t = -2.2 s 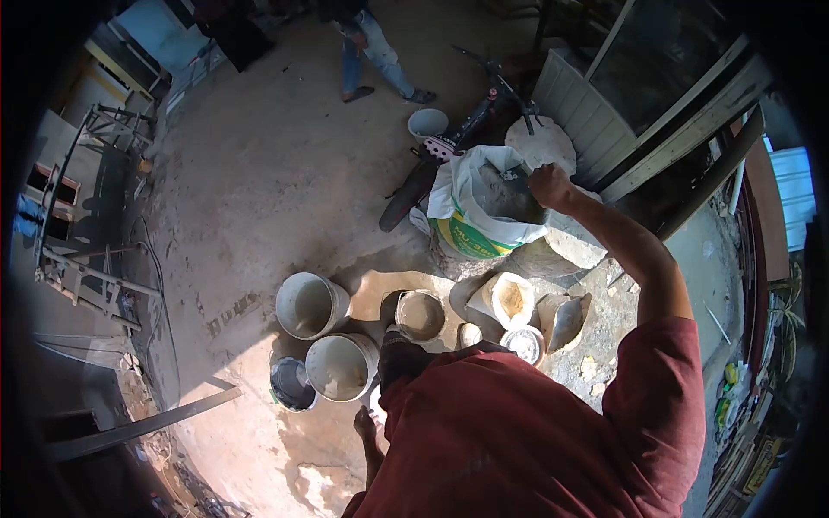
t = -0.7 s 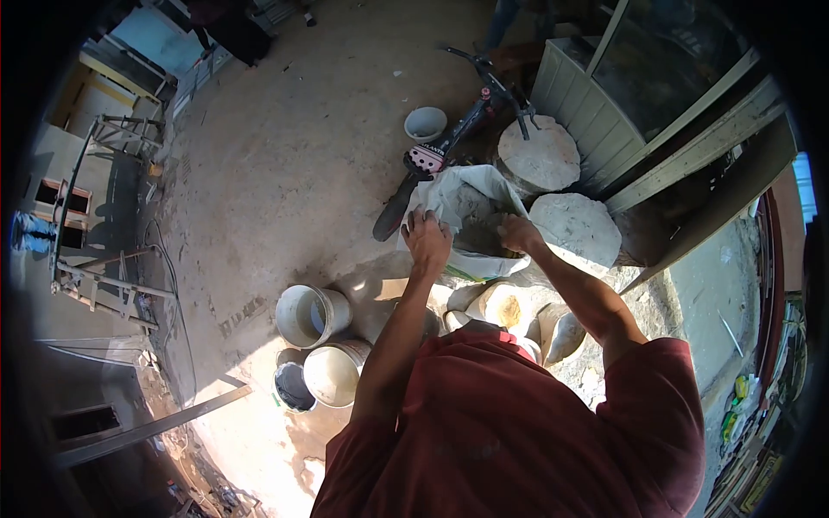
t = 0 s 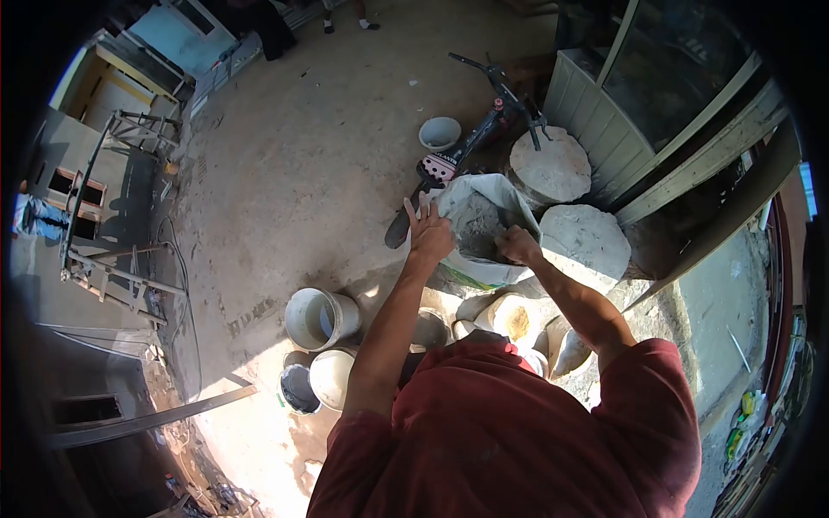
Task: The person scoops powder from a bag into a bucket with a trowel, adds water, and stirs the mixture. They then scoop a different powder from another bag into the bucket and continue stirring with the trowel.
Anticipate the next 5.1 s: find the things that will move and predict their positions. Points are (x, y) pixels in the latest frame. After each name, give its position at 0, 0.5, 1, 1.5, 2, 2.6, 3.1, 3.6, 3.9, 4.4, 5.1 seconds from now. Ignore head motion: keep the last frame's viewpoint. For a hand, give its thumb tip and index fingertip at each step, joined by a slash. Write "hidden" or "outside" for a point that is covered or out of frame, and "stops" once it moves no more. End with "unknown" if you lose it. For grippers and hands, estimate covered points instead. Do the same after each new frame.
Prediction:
metal trowel with wooden handle: (492, 234) (486, 242) (485, 238) (483, 233) (484, 230) (493, 232) (502, 236) (509, 232) (509, 234) (476, 260) (426, 333)
left hand: (450, 231)/(445, 222) (456, 232)/(444, 224) (449, 235)/(441, 219) (451, 236)/(444, 219) (451, 235)/(445, 220) (452, 235)/(441, 215) (409, 277)/(397, 267) (376, 378)/(370, 377) (380, 399)/(377, 399) (363, 412)/(362, 410) (440, 438)/(414, 421)
right hand: (497, 238)/(502, 242) (487, 237)/(493, 241) (486, 237)/(491, 236) (494, 237)/(495, 242) (499, 242)/(495, 239) (515, 255)/(509, 238) (527, 263)/(522, 245) (534, 259)/(527, 243) (532, 264)/(527, 247) (502, 296)/(498, 280) (445, 357)/(440, 348)

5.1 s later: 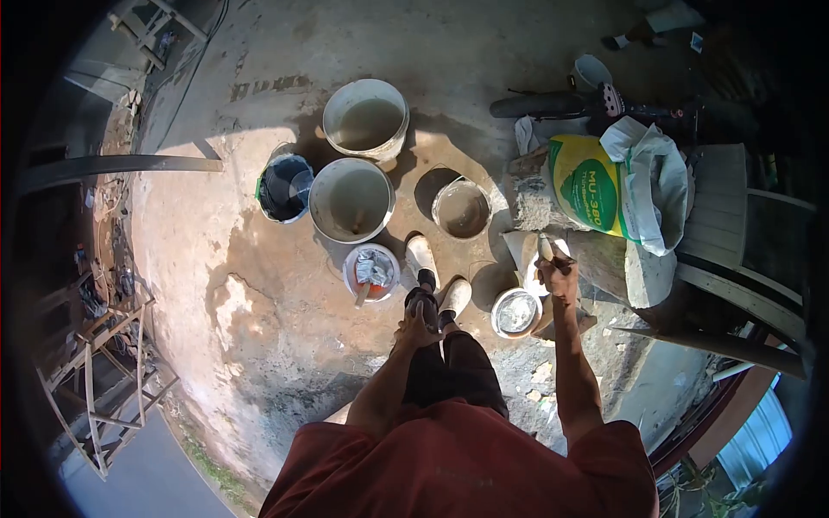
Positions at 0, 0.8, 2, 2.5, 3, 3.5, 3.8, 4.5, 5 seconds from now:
metal trowel with wooden handle: (538, 220) (465, 220) (466, 222) (465, 220) (502, 208) (681, 206) (672, 200) (633, 193) (641, 192)
left hand: (441, 334)/(418, 298) (451, 336)/(426, 313) (451, 333)/(430, 309) (450, 325)/(433, 297) (423, 280)/(404, 265) (372, 251)/(368, 251) (405, 271)/(400, 272) (425, 262)/(419, 268) (421, 270)/(415, 278)
right hand: (541, 258)/(540, 245) (467, 245)/(467, 242) (469, 237)/(468, 235) (472, 236)/(468, 238) (519, 244)/(512, 243) (685, 239)/(691, 229) (679, 226)/(680, 221) (637, 218)/(641, 214) (640, 209)/(640, 210)

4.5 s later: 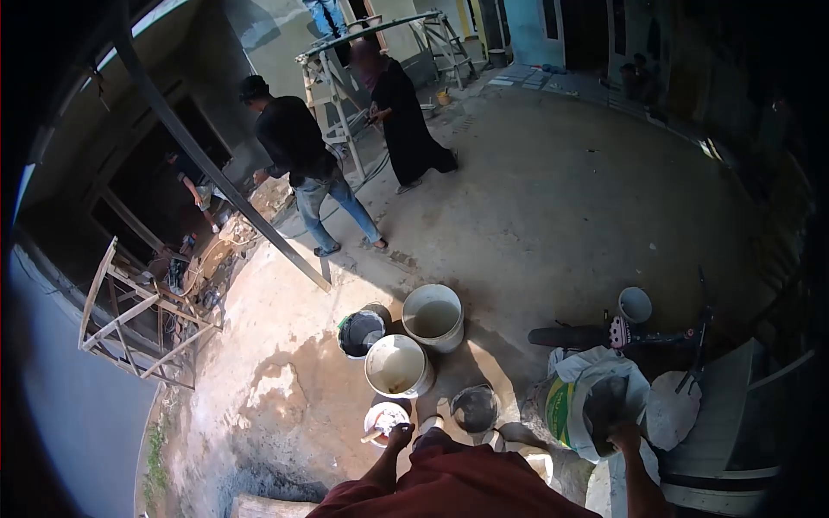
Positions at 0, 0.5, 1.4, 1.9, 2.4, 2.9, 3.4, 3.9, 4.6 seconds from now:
metal trowel with wooden handle: (609, 414) (611, 411) (593, 406) (598, 405) (601, 402) (608, 407) (617, 421) (599, 417) (494, 417)
left hand: (415, 421)/(411, 425) (410, 425)/(405, 430) (378, 438)/(379, 442) (419, 414)/(416, 417) (446, 404)/(444, 405) (420, 415)/(417, 419) (432, 395)/(430, 401) (407, 405)/(410, 402) (396, 478)/(398, 451)
right hand: (606, 436)/(612, 433) (606, 427)/(606, 428) (597, 406)/(593, 414) (599, 410)/(596, 416) (599, 413)/(598, 416) (599, 439)/(607, 426) (601, 457)/(611, 444) (576, 455)/(590, 441) (477, 444)/(487, 436)

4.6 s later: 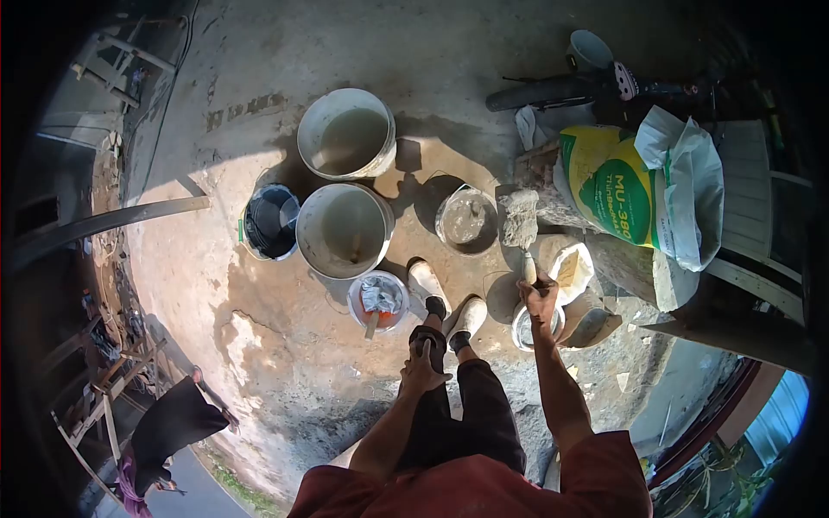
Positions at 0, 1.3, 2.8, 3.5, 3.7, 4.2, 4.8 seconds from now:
metal trowel with wooden handle: (522, 233) (472, 234) (473, 234) (738, 226) (718, 209) (693, 186) (654, 175)
left hand: (449, 377)/(424, 340) (467, 370)/(444, 354) (459, 351)/(432, 331) (365, 319)/(367, 322) (383, 326)/(387, 329) (406, 333)/(409, 333) (514, 270)/(497, 258)
right hand: (521, 281)/(526, 263) (479, 257)/(479, 253) (487, 255)/(480, 260) (735, 278)/(740, 269) (722, 247)/(724, 241) (695, 219)/(695, 213) (651, 186)/(649, 189)

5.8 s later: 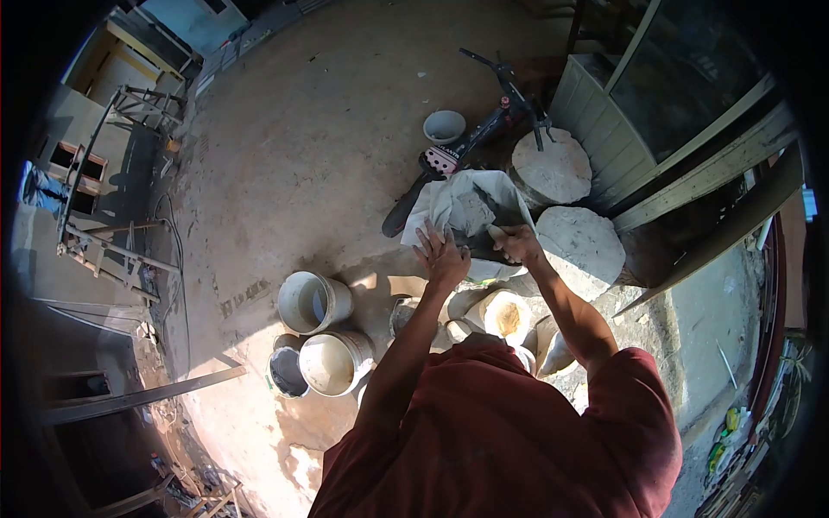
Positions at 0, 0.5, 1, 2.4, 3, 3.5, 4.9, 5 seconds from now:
metal trowel with wooden handle: (479, 220) (500, 228) (491, 234) (414, 333) (419, 332) (417, 334) (503, 215) (509, 211)
left hand: (466, 246)/(444, 224) (443, 258)/(430, 239) (336, 381)/(334, 377) (439, 433)/(418, 423) (440, 430)/(419, 422) (437, 424)/(416, 418) (367, 408)/(371, 408) (382, 378)/(381, 376)
right hand: (494, 233)/(496, 242) (521, 258)/(518, 248) (514, 272)/(512, 262) (424, 349)/(425, 348) (427, 342)/(428, 343) (426, 343)/(427, 345) (534, 248)/(535, 237) (543, 234)/(540, 219)

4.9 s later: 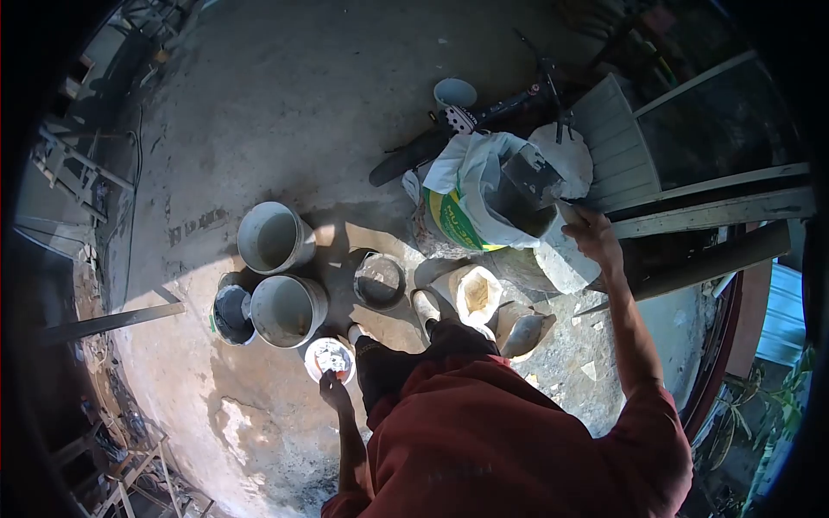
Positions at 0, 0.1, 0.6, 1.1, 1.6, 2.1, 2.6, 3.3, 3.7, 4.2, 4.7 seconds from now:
metal trowel with wooden handle: (540, 185) (540, 184) (515, 206) (505, 219) (507, 226) (499, 225) (502, 221) (492, 201) (489, 190) (501, 189) (525, 204)
left hand: (329, 367)/(332, 366) (360, 333)/(357, 331) (485, 237)/(495, 220) (488, 237)/(498, 229) (483, 241)/(493, 233) (480, 241)/(490, 234) (498, 235)/(474, 197) (468, 204)/(466, 196) (470, 203)/(465, 183) (470, 203)/(456, 180) (404, 235)/(393, 217)
right hand: (564, 224)/(564, 215) (568, 215)/(568, 202) (528, 225)/(526, 220) (516, 233)/(517, 233) (515, 233)/(518, 233) (502, 229)/(506, 233) (506, 230)/(507, 235) (496, 211)/(497, 219) (494, 207)/(490, 206) (508, 218)/(506, 202) (529, 238)/(530, 225)

